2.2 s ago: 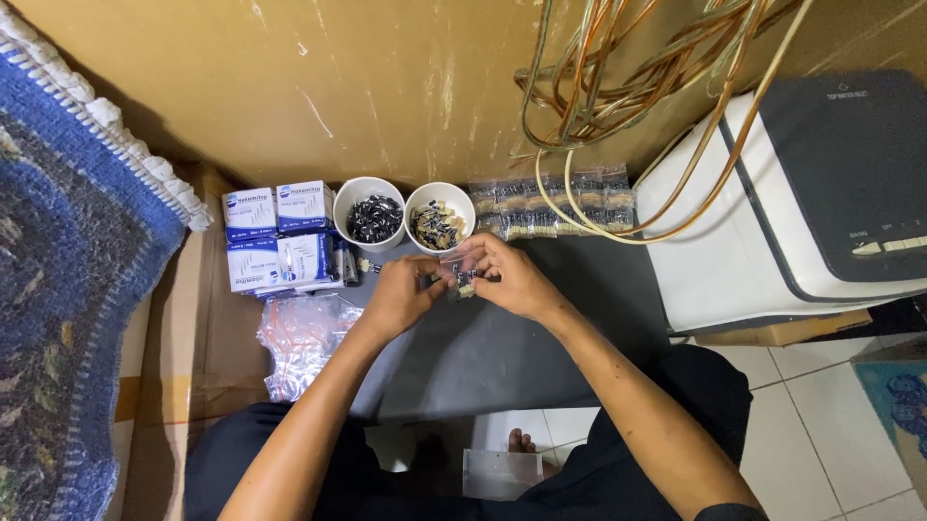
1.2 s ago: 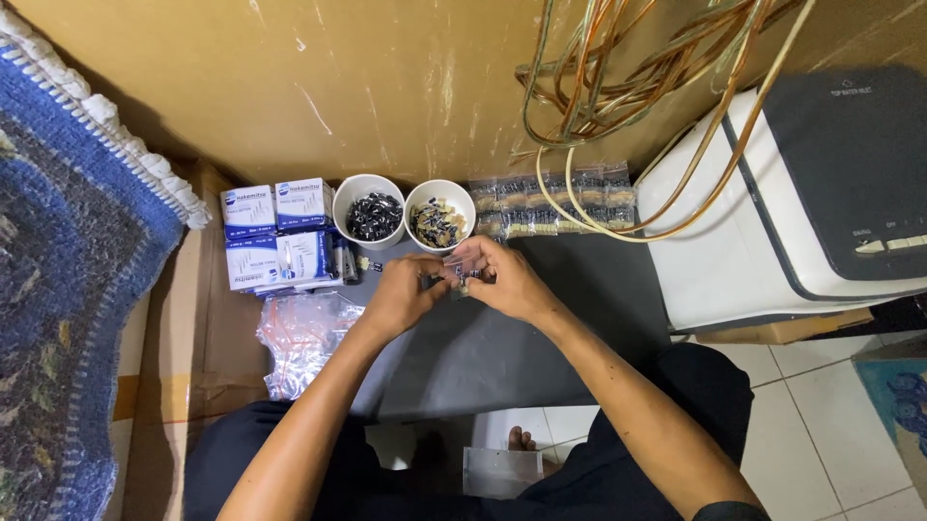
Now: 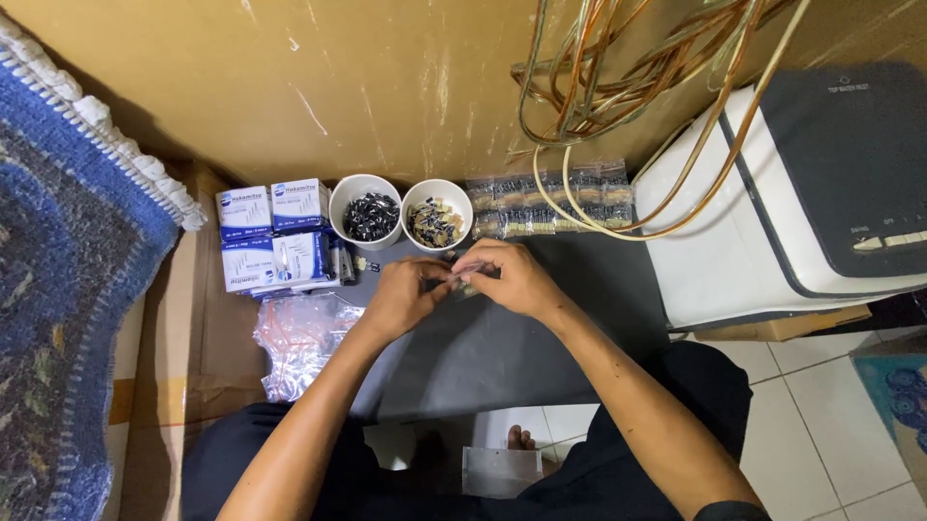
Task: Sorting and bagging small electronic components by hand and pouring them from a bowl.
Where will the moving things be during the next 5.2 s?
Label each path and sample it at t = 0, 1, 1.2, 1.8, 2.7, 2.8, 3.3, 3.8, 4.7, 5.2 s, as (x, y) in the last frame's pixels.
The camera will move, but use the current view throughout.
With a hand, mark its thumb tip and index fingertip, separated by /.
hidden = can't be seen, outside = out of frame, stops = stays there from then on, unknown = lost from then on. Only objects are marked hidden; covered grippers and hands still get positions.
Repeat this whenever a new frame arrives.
small clear zip bag of components: (462, 281) (453, 260) (453, 261) (462, 266) (465, 274) (465, 275) (462, 292) (458, 289) (444, 268) (448, 275)
small black and tan component: hidden (469, 289) (475, 275) (496, 229) (462, 263) (460, 262) (459, 260) hidden hidden hidden
left hand: (454, 285)/(454, 283) (443, 267)/(445, 261) (445, 268)/(449, 261) (453, 276)/(451, 270) (460, 284)/(458, 276) (460, 283)/(460, 277) (459, 283)/(462, 278) (456, 272)/(455, 272) (437, 263)/(443, 253) (441, 271)/(442, 260)
right hand: (469, 276)/(455, 268) (480, 268)/(474, 262) (457, 304)/(453, 292) (490, 233)/(492, 218) (468, 265)/(469, 251) (468, 263)/(469, 249) (465, 263)/(468, 248) (459, 273)/(456, 257) (458, 295)/(452, 291) (467, 291)/(461, 292)

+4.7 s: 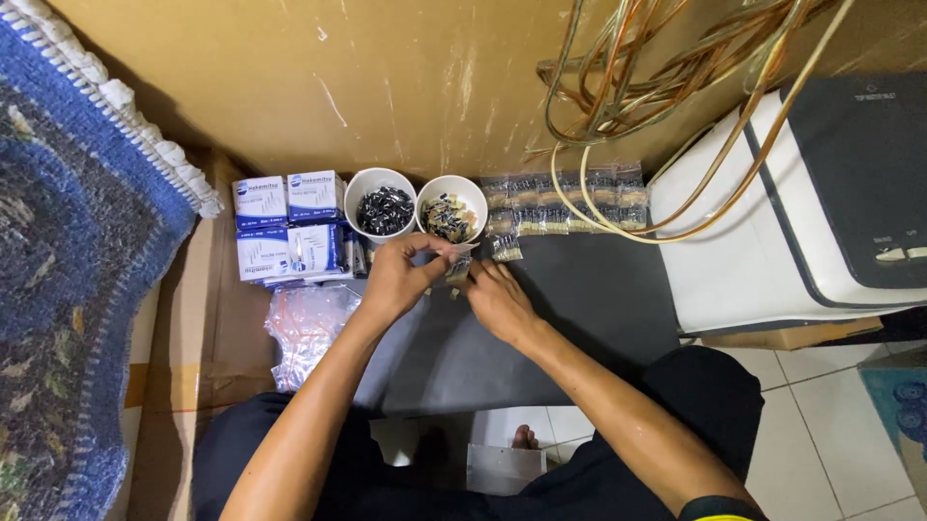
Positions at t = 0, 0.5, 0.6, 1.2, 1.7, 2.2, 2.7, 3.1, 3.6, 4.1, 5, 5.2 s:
small clear zip bag of components: (458, 265) (461, 273) (465, 273) (466, 265) (466, 284) (465, 286) (466, 282) (467, 293) (459, 293) (477, 290) stops
small black and tan component: (455, 292) (455, 292) (459, 286) (491, 245) (479, 264) hidden hidden hidden hidden hidden hidden hidden
left hand: (451, 260)/(457, 250) (455, 268)/(456, 257) (459, 268)/(460, 257) (460, 264)/(463, 255) (468, 284)/(466, 276) (473, 291)/(470, 280) (475, 287)/(475, 275) (475, 282)/(473, 271) (464, 272)/(461, 264) (474, 287)/(473, 260) (472, 300)/(471, 294) (474, 303)/(472, 295)
right hand: (469, 292)/(464, 288) (479, 289)/(472, 290) (475, 286)/(474, 290) (505, 259)/(493, 241) (492, 260)/(485, 251) (487, 270)/(475, 271) (476, 271)/(471, 266) (470, 269)/(465, 264) (465, 274)/(457, 266) (472, 276)/(467, 265) (474, 272)/(470, 255) (473, 283)/(468, 263)

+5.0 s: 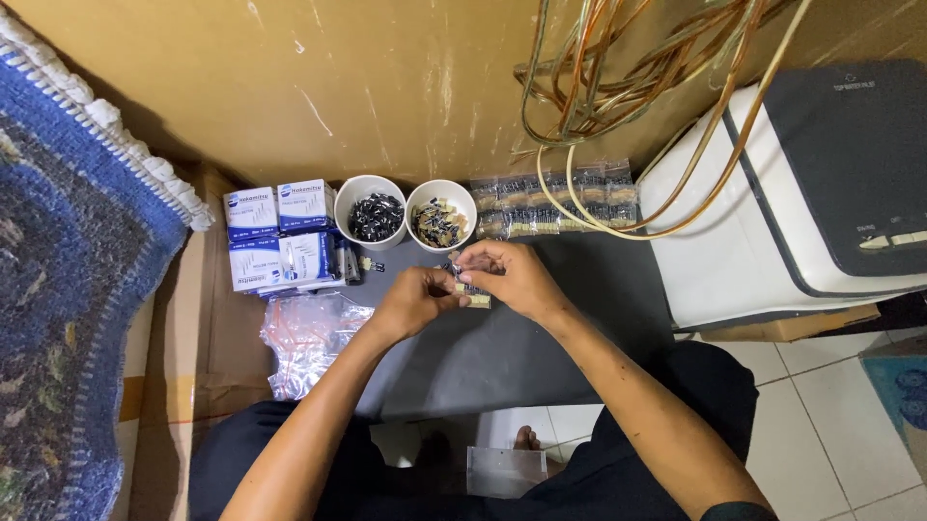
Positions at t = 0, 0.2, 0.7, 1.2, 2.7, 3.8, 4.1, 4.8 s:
left hand: (464, 302)/(463, 297) (466, 306)/(464, 298) (467, 301)/(466, 297) (462, 304)/(462, 291) (457, 275)/(451, 258) (461, 289)/(456, 284) (461, 282)/(457, 277) (469, 303)/(456, 302)

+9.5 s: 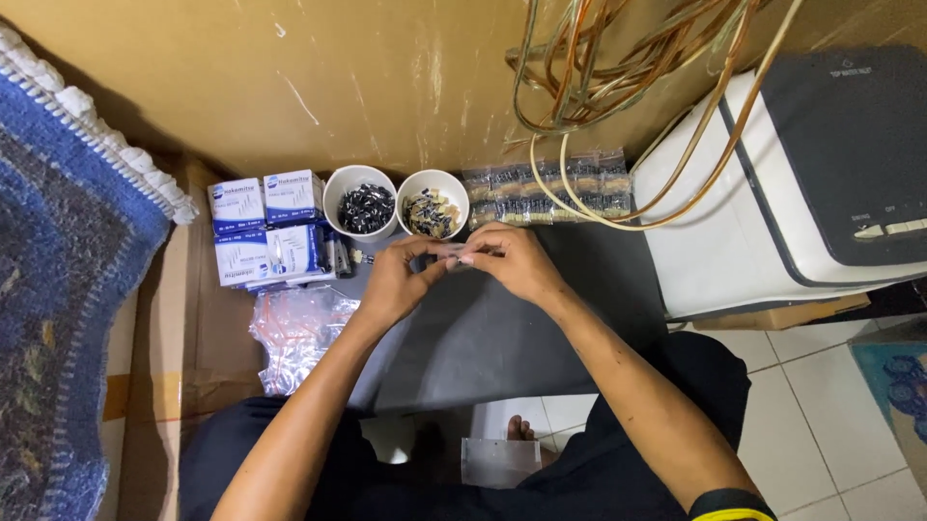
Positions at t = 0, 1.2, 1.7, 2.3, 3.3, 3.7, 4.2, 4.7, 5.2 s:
small clear zip bag of components: (453, 258) (444, 250) (436, 237) (439, 240) (441, 246) (453, 262) stops
small black and tan component: hidden hidden (439, 276) (439, 276) (469, 236) (482, 231) (471, 242) stops
left hand: (456, 264)/(456, 253) (437, 250)/(436, 245) (428, 241)/(427, 234) (432, 245)/(431, 238) (437, 246)/(435, 243) (447, 264)/(445, 260) (449, 267)/(447, 263) (450, 268)/(446, 264) (451, 267)/(454, 260)
right hand: (465, 258)/(462, 252) (468, 250)/(462, 238) (447, 280)/(441, 270) (447, 289)/(442, 280) (482, 244)/(474, 233) (488, 230)/(488, 216) (483, 237)/(480, 230) stops

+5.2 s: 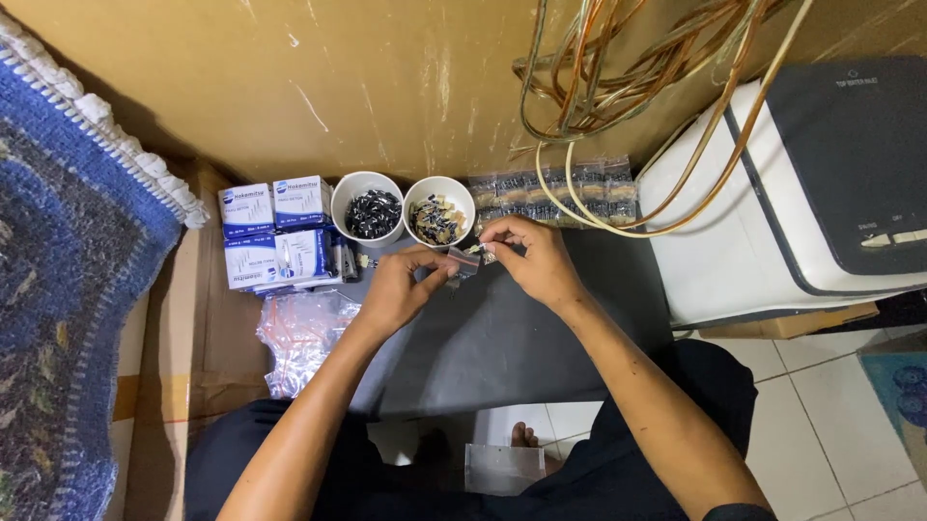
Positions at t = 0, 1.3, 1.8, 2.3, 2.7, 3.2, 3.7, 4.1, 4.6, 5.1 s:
small clear zip bag of components: (461, 266) (456, 289) (446, 283) stops
right hand: (490, 244)/(484, 237) (465, 274)/(463, 255) (460, 275)/(456, 256) (454, 277)/(447, 256) (458, 269)/(456, 247) (461, 262)/(453, 245) (466, 270)/(457, 242) stops

